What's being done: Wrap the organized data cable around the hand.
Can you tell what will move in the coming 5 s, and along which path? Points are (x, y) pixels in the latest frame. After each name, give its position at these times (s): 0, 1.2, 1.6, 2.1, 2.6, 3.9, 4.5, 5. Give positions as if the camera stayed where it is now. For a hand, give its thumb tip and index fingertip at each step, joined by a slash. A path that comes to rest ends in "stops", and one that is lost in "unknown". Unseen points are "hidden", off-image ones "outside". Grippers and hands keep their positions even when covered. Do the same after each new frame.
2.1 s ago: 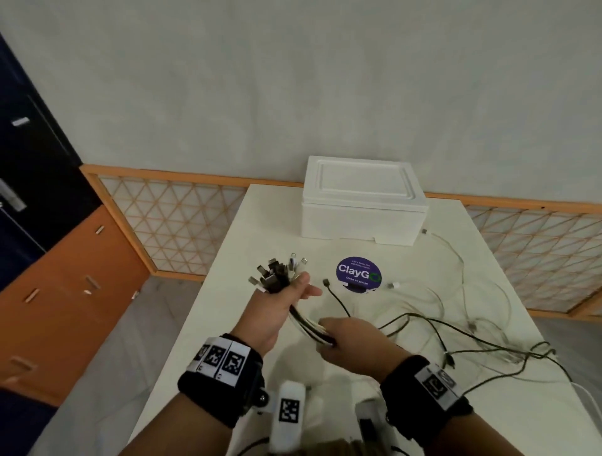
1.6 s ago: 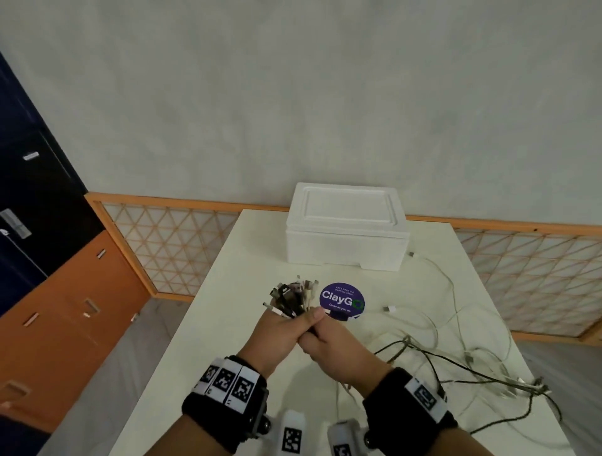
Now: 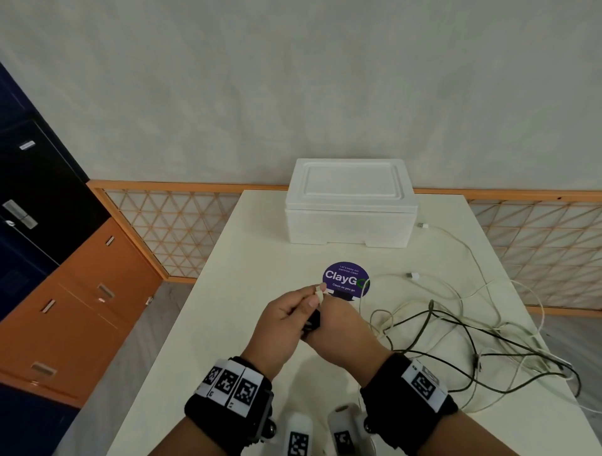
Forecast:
bundle of black and white data cables: (313, 318) (299, 298) (296, 296) (297, 305) (297, 312) (296, 319) (286, 292) (275, 299)
left hand: (312, 295)/(326, 285) (315, 292)/(310, 267) (305, 286)/(309, 288) (306, 284)/(299, 294) (291, 270)/(317, 288) (323, 343)/(333, 298) (325, 312)/(324, 281) (301, 300)/(299, 311)
right hand: (301, 320)/(301, 314) (294, 307)/(291, 298) (293, 305)/(300, 272) (290, 328)/(287, 326) (291, 324)/(295, 305) (285, 353)/(273, 335) (281, 307)/(273, 301) (293, 285)/(285, 250)

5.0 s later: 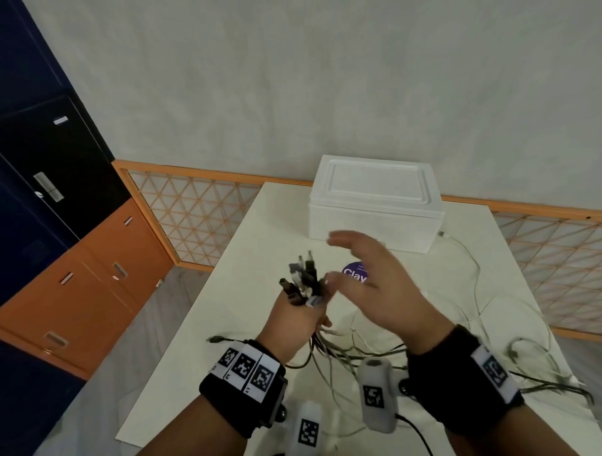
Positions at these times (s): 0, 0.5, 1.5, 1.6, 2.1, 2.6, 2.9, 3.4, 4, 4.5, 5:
bundle of black and white data cables: (306, 290) (303, 332) (267, 264) (264, 275) (263, 239) (283, 282) (270, 264) (269, 266) (284, 275) (295, 283) (281, 278)
left hand: (330, 293)/(330, 303) (303, 289)/(299, 273) (278, 220)/(278, 256) (254, 203)/(259, 241) (304, 231)/(304, 262) (289, 217)/(285, 261) (253, 204)/(274, 232) (274, 222)/(300, 249) (205, 201)/(202, 232) (225, 209)/(222, 236) (256, 209)/(254, 246)
right hand: (331, 276)/(324, 241) (270, 273)/(261, 256) (258, 265)/(266, 265) (274, 273)/(262, 294) (281, 270)/(284, 265) (283, 272)/(284, 285) (267, 257)/(272, 252) (265, 273)/(266, 282) (326, 310)/(345, 308) (337, 330)/(350, 314) (271, 286)/(283, 287)

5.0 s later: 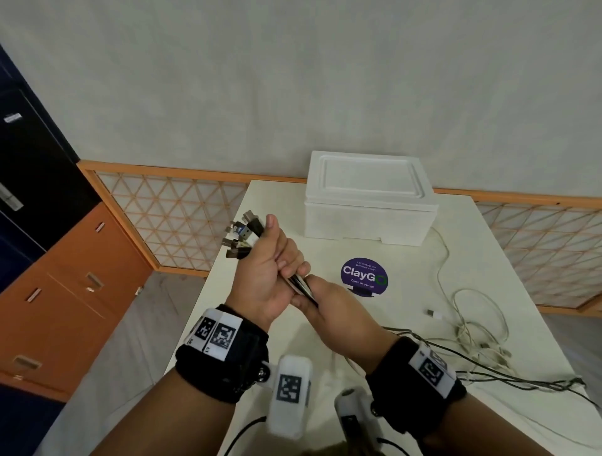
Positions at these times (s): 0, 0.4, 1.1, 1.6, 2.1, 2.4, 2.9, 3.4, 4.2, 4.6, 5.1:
bundle of black and white data cables: (301, 287) (303, 286) (309, 311) (350, 138) (388, 93) (451, 71) (429, 57) (451, 9) (421, 29) (477, 113) (413, 142)
left hand: (272, 216)/(273, 256) (233, 209)/(236, 241) (343, 299)/(347, 204) (298, 75)/(292, 83) outside outside outside outside outside outside/(473, 7) (400, 177)/(386, 167)
right hand: (288, 295)/(299, 295) (320, 320)/(339, 324) (317, 257)/(324, 254) (396, 276)/(406, 273) (443, 327)/(456, 323) (436, 154)/(465, 118) (402, 273)/(418, 283) (441, 339)/(447, 321) (435, 334)/(447, 338) (518, 175)/(546, 120) (433, 154)/(441, 169)

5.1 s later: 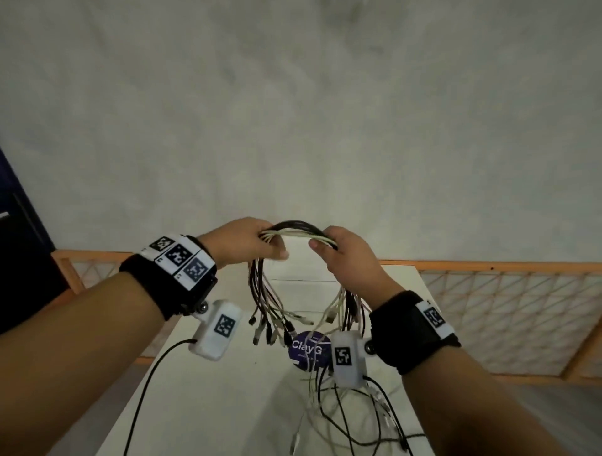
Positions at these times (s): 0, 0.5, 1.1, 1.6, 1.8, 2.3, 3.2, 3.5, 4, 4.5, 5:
bundle of black and white data cables: (297, 230) (311, 275) (302, 240) (302, 202) (310, 216) (278, 215) (305, 239) (286, 279) (281, 329) (283, 374) (251, 377)
left hand: (290, 256)/(283, 249) (312, 305)/(315, 274) (272, 198)/(262, 202) (254, 147)/(240, 148) (279, 164)/(263, 168) (237, 154)/(226, 152) (297, 238)/(293, 223) (299, 300)/(289, 270) (270, 287)/(274, 300) (240, 288)/(226, 301) (257, 308)/(260, 317)
right hand: (312, 239)/(320, 249) (307, 287)/(297, 281) (378, 380)/(387, 376) (418, 436)/(422, 416) (365, 339)/(368, 306) (328, 374)/(334, 378) (297, 240)/(305, 211) (280, 283)/(293, 294) (280, 342)/(289, 339) outside/(353, 424) (213, 299)/(214, 274)

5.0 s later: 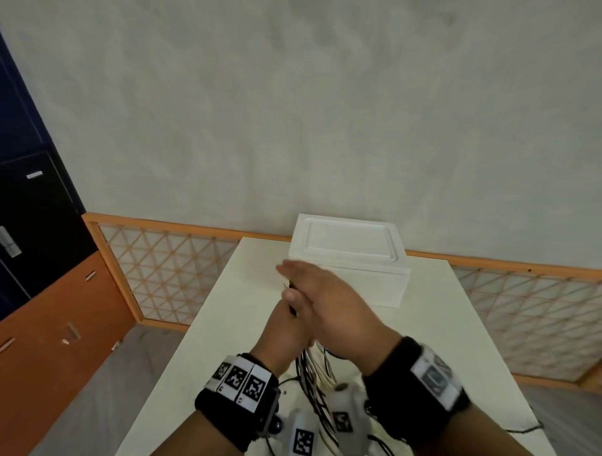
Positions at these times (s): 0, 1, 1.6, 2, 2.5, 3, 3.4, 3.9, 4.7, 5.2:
bundle of black and white data cables: (312, 371) (284, 310) (286, 327) (281, 338) (271, 329) (264, 334) (290, 381) (287, 348) (264, 388) (261, 393)
left hand: (311, 297)/(317, 308) (305, 314)/(303, 302) (254, 298)/(275, 298) (248, 293)/(275, 286) (273, 297)/(283, 287) (268, 303)/(256, 318) (280, 316)/(292, 317) (299, 363)/(300, 328) (284, 336)/(284, 346) (281, 327)/(283, 336)
right hand: (280, 288)/(274, 260) (285, 334)/(274, 329) (279, 336)/(280, 342) (268, 329)/(260, 334) (263, 342)/(269, 347) (262, 348)/(265, 346) (257, 351)/(252, 343) (250, 332)/(268, 327) (267, 320)/(264, 304) (262, 328)/(256, 322)

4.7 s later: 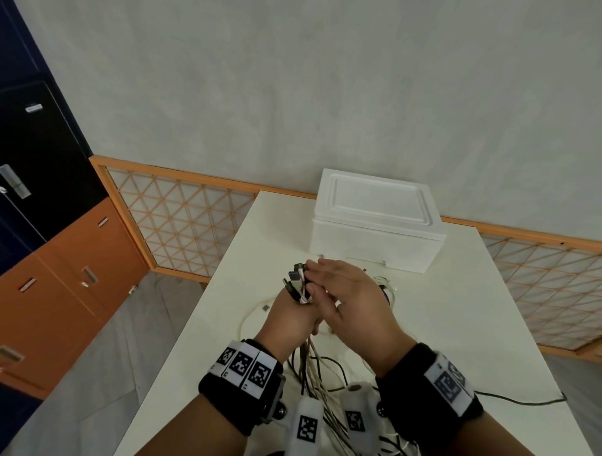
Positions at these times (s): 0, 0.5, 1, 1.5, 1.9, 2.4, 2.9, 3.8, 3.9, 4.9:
bundle of black and white data cables: (307, 353) (301, 357) (298, 358) (303, 357) (302, 359) (297, 360) (303, 352) (310, 341) (309, 342) (304, 343)
left hand: (325, 300)/(326, 311) (319, 290)/(322, 299) (319, 300)/(324, 308) (330, 311)/(326, 309) (319, 314)/(315, 324) (327, 307)/(317, 314) (315, 286)/(321, 281) (329, 296)/(327, 299) (331, 297)/(322, 305) (322, 285)/(316, 282)
right hand: (311, 283)/(305, 265) (305, 291)/(296, 284) (293, 290)/(280, 287) (289, 289)/(289, 274) (299, 291)/(287, 279) (306, 296)/(302, 294) (287, 265)/(279, 263) (305, 270)/(282, 233) (309, 279)/(280, 235) (308, 277)/(297, 264)

